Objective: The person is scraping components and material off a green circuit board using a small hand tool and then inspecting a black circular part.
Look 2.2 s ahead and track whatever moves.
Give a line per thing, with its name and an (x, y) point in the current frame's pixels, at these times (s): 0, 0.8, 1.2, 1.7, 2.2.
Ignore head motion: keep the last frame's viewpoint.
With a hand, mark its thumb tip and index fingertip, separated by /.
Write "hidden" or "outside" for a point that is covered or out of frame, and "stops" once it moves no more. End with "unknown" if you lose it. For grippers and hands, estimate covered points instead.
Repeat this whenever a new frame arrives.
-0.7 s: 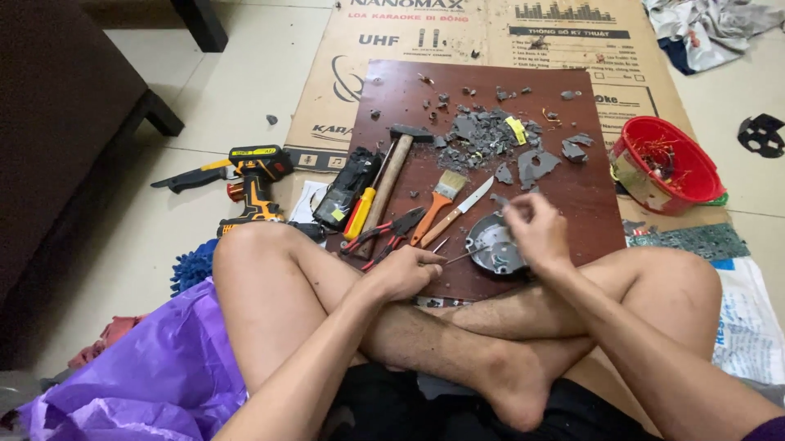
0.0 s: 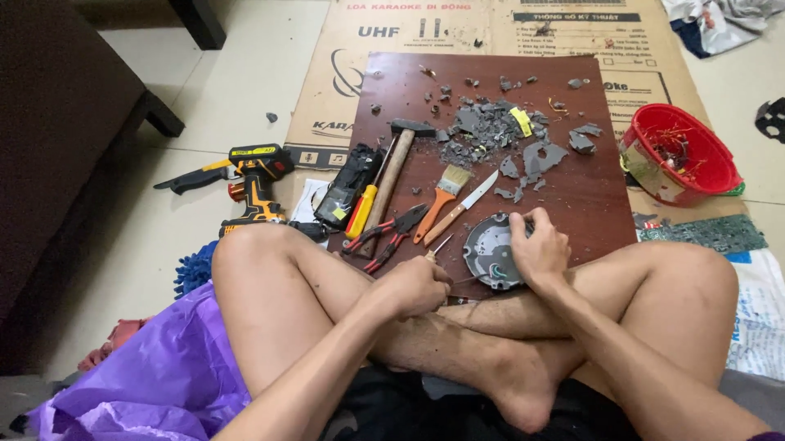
left hand: (445, 293)/(450, 290) (450, 289)/(461, 279) stops
right hand: (510, 216)/(518, 224) (524, 209)/(531, 216) (501, 253)/(498, 252) (499, 261)/(501, 254) (502, 253)/(509, 254)

